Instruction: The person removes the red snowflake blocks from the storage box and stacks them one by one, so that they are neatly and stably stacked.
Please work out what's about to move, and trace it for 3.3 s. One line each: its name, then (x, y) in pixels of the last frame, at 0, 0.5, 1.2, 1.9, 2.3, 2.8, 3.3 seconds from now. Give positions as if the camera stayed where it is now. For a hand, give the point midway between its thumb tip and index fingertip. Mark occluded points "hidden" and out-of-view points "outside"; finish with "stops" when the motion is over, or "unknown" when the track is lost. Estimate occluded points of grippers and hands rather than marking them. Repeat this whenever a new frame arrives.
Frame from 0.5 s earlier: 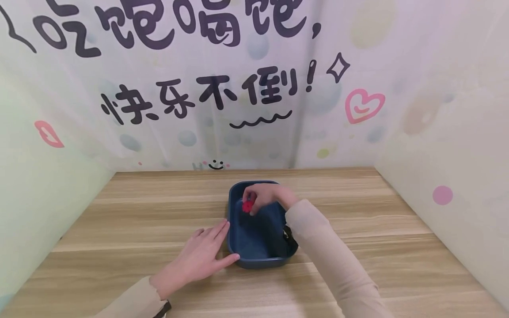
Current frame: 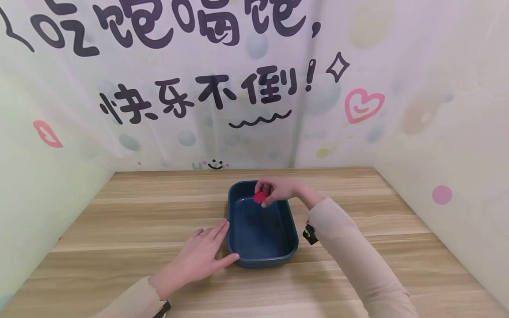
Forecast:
red snowflake block: (260, 197) (279, 198) (306, 206) (315, 217) (315, 218) (314, 218) hidden
right hand: (259, 199) (277, 200) (305, 207) (314, 218) stops

